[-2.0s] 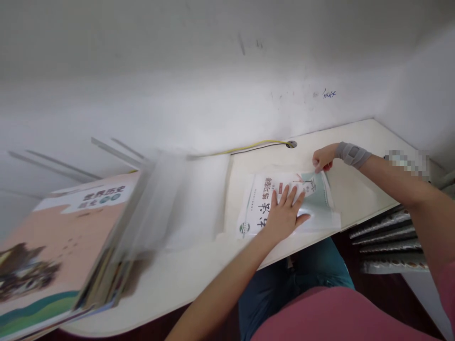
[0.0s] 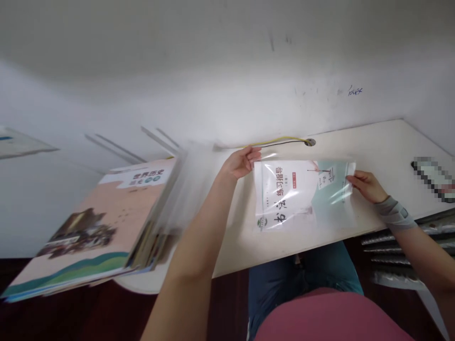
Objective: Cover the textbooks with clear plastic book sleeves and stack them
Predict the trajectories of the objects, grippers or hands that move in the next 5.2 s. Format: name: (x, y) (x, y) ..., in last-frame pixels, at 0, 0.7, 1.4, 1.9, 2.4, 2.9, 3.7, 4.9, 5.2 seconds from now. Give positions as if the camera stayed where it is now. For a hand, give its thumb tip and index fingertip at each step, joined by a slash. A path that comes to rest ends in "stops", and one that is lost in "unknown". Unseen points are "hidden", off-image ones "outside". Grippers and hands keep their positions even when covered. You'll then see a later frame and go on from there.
left hand: (252, 146)/(259, 150) (254, 166)/(263, 156) (257, 169)/(256, 170) (252, 160)/(251, 164) (293, 192)/(283, 176) (291, 189)/(281, 173) (259, 166)/(255, 164) (285, 168)/(282, 159) (305, 179)/(296, 167)
right hand: (348, 179)/(343, 181) (347, 177)/(343, 178) (347, 174)/(348, 182) (345, 166)/(349, 177) (323, 183)/(322, 170) (332, 173)/(334, 161) (322, 158)/(323, 157) (317, 156)/(316, 158) (307, 160)/(303, 154)

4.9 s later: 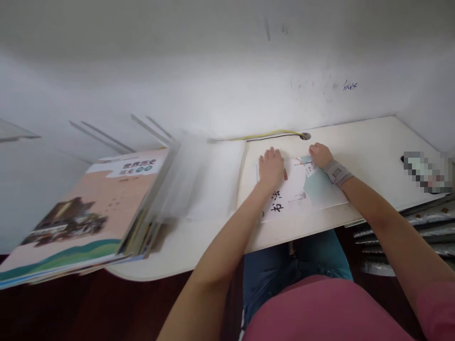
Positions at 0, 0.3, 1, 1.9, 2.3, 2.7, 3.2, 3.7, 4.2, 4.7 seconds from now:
white and teal calligraphy book in a clear sleeve: (296, 186) (297, 188) (295, 185) (291, 184) (288, 182) (288, 179) (290, 184) (293, 185) stops
left hand: (279, 161)/(277, 152) (298, 171)/(291, 160) (302, 174)/(299, 159) unknown
right hand: (312, 150)/(311, 152) (301, 153)/(298, 147) (286, 165)/(284, 160) (312, 161)/(311, 153) (316, 157)/(313, 154) (321, 152)/(322, 156) (315, 147)/(323, 158) (311, 150)/(314, 154) (297, 171)/(295, 161) (314, 169)/(314, 157)

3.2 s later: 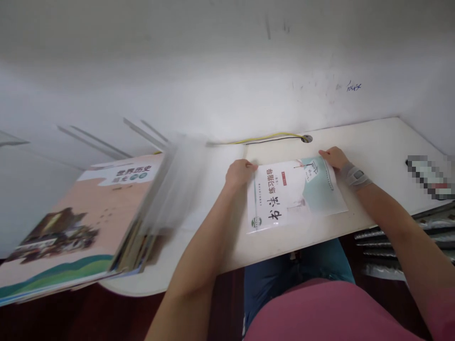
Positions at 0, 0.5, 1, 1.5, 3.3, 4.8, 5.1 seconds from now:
white and teal calligraphy book in a clear sleeve: (294, 192) (297, 191) (296, 193) (299, 194) (356, 139) (341, 154) (341, 154)
clear plastic book sleeve: hidden hidden hidden hidden hidden (232, 166) (289, 201)
left hand: (256, 168)/(253, 171) (284, 172)/(285, 168) (280, 174)/(282, 168) (266, 166)/(262, 169) (328, 133)/(328, 130) (220, 205)/(227, 206) (229, 220)/(231, 227)
right hand: (317, 150)/(325, 162) (314, 154)/(316, 157) (299, 176)/(297, 164) (317, 173)/(316, 161) (348, 195)/(343, 189) (314, 199)/(320, 178) (352, 203)/(348, 190)

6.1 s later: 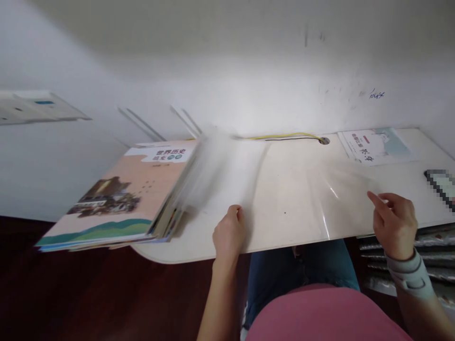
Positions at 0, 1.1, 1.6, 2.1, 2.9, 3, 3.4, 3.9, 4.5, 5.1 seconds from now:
clear plastic book sleeve: (306, 194) (297, 196) (297, 196) (297, 196) hidden hidden hidden hidden hidden hidden
pink history textbook: (128, 192) (129, 195) (116, 198) (202, 197) (285, 196) (286, 196) (286, 197) (282, 195) (271, 198) (270, 200)
left hand: (239, 212)/(238, 211) (173, 197)/(166, 196) (123, 204)/(126, 203) unknown
right hand: (377, 204)/(367, 192) (346, 206)/(345, 195) (346, 207)/(344, 197) (344, 206)/(341, 198) (343, 206)/(340, 197) (343, 206)/(340, 197) (343, 206)/(340, 197) (306, 216)/(310, 196) (305, 217)/(307, 196) (306, 216)/(304, 199)

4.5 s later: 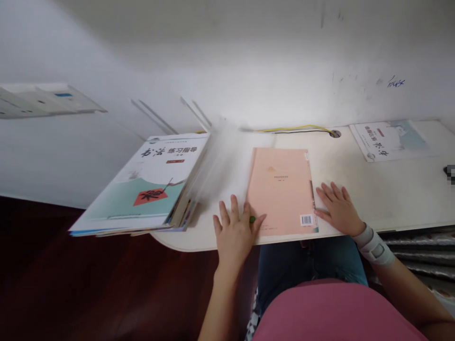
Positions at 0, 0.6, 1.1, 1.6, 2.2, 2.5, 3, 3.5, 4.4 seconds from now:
pink history textbook: (282, 191) (281, 192) (279, 192) (281, 189) (304, 189) (298, 187) stops
left hand: (262, 216)/(249, 203) (258, 218)/(246, 209) (267, 229)/(249, 218) (266, 228)/(263, 217) (353, 228)/(360, 218) (337, 217)/(333, 194) (333, 218)/(335, 201) (350, 212)/(341, 197) (340, 184)/(334, 163)
right hand: (316, 211)/(317, 189) (316, 210)/(314, 193) (315, 210)/(313, 193) (315, 209)/(313, 193) (350, 199)/(347, 179) (360, 197)/(360, 179) (359, 200)/(357, 184) (364, 199)/(360, 182) (352, 205)/(348, 194)

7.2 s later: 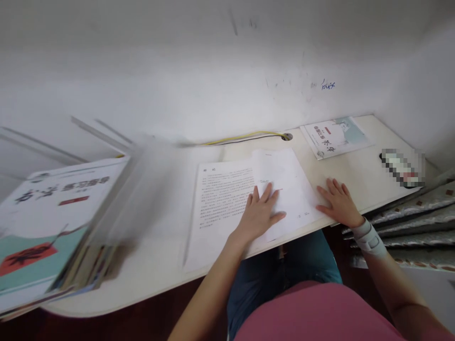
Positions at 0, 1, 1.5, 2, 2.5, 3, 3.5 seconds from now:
left hand: (285, 214)/(278, 193) (282, 214)/(271, 188) (276, 207)/(265, 183) (279, 209)/(267, 187) (278, 209)/(268, 188) (276, 209)/(266, 188) (212, 220)/(196, 204)
right hand: (318, 205)/(319, 188) (315, 206)/(314, 189) (295, 221)/(293, 200) (292, 218)/(296, 198) (293, 216)/(298, 199) (286, 211)/(289, 192) (280, 212)/(285, 192)

